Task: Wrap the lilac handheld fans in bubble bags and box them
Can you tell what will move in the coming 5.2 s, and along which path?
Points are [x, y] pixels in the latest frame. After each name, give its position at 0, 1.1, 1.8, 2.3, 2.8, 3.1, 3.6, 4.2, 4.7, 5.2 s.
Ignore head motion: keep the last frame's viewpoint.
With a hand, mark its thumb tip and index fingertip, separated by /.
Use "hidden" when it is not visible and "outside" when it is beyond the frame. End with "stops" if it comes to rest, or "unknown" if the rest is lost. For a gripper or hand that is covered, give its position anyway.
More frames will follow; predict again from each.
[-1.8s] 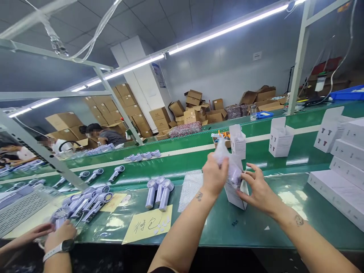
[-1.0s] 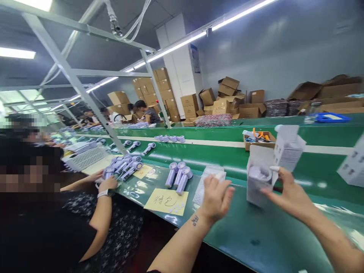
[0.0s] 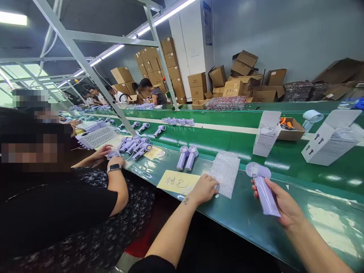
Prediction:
lilac handheld fan: [263, 187] [293, 248] [300, 239] [358, 207] [306, 216] [304, 202] [315, 164] [304, 172] [245, 127] hidden
clear bubble bag: [224, 174] [263, 180] [265, 193] [320, 192] [281, 204] [278, 190] [288, 154] [294, 168] [245, 127] hidden
white product box: hidden hidden hidden hidden outside outside [298, 193] [288, 173] [243, 133] [257, 131]
lilac handheld fan: [191, 159] [191, 159] [191, 159] [191, 159] [191, 159] [191, 159] [191, 159] [191, 159] [192, 157] [249, 164]
left hand: [223, 192]/[223, 188] [265, 227]/[270, 230] [274, 212]/[276, 215] [300, 171]/[289, 160] [286, 183]/[273, 175] [276, 166]/[265, 161] [284, 138]/[275, 132] [221, 155]/[220, 151] [194, 163]/[190, 167] [235, 173]/[237, 176]
right hand: [261, 180]/[257, 179] [283, 225]/[279, 217] [287, 213]/[292, 217] [350, 172]/[362, 187] outside outside [301, 200]/[308, 183] [291, 185]/[308, 164] [245, 135]/[248, 121] [249, 157]/[244, 158]

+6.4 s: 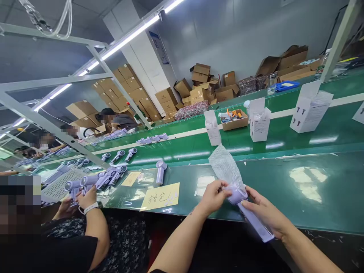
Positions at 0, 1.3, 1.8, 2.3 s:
lilac handheld fan: [249, 212] [269, 164] [253, 160] [230, 167]
clear bubble bag: [226, 168] [248, 174] [251, 157] [226, 164]
left hand: [230, 193]/[229, 188] [248, 164]/[244, 163] [244, 155]/[233, 133] [216, 148]/[215, 146]
right hand: [242, 199]/[239, 185] [258, 163]/[262, 157] [252, 128]/[260, 135] outside

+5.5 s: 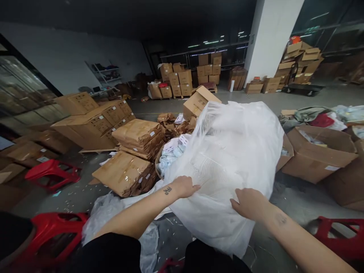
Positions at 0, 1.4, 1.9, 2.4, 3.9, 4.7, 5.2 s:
large white plastic sack: [227, 171] [210, 151] [210, 151] [210, 151] hidden hidden hidden
bundle of bubble bags: [216, 173] [211, 162] [219, 130] hidden hidden hidden hidden
thin plastic tie strap: hidden hidden [218, 125] outside hidden hidden hidden
left hand: [203, 191]/[193, 190] [198, 160]/[196, 160] [202, 120]/[195, 123] outside/[323, 200] unknown
right hand: [231, 199]/[236, 200] [223, 182]/[224, 177] [239, 134]/[251, 139] unknown

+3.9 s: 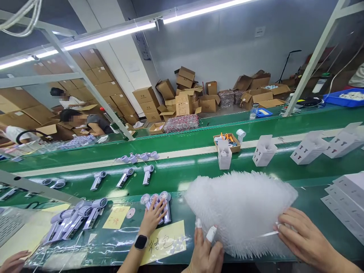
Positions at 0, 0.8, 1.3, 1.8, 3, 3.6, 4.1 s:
bundle of bubble bags: [240, 212] [242, 223] [249, 221] [267, 231] [237, 217] stops
thin plastic tie strap: [263, 234] [238, 222] [251, 217] [264, 211] hidden hidden [206, 192]
left hand: [161, 211]/[168, 203] [239, 236]/[235, 234] [229, 224]/[224, 195] [247, 228]/[237, 217] [190, 214]/[190, 212] [176, 210]/[177, 212] [195, 212]/[197, 205]
right hand: [282, 225]/[277, 229] [272, 207]/[270, 196] outside/[256, 261] [288, 238]/[278, 235] [231, 203]/[228, 201] [210, 215]/[207, 210] [203, 216]/[208, 218]

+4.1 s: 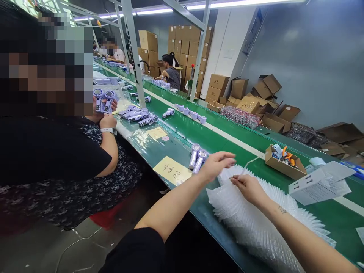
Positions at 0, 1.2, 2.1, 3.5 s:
thin plastic tie strap: [250, 163] [228, 179] [224, 183] outside
left hand: [235, 164]/[236, 163] [224, 178]/[224, 182] [220, 170]/[220, 175] [207, 175]/[206, 175]
right hand: [230, 179]/[231, 188] [232, 176]/[233, 185] [228, 184]/[232, 187] outside

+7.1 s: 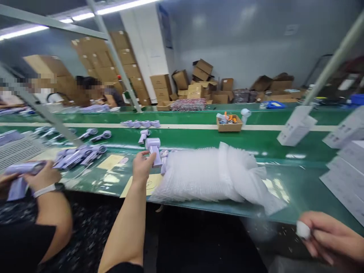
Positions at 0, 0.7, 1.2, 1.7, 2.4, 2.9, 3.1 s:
lilac handheld fan: [154, 151] [360, 271] [324, 235] [333, 237] [335, 228] [331, 220] [327, 217]
clear bubble bag: hidden [274, 185] [292, 182] [338, 194] [309, 182] [306, 177] [300, 176]
left hand: [158, 153]/[154, 152] [278, 211]/[275, 207] [297, 195]/[296, 197] [311, 214]/[310, 211] [295, 200]/[299, 202] [315, 206]/[316, 203] [317, 201]/[314, 196]

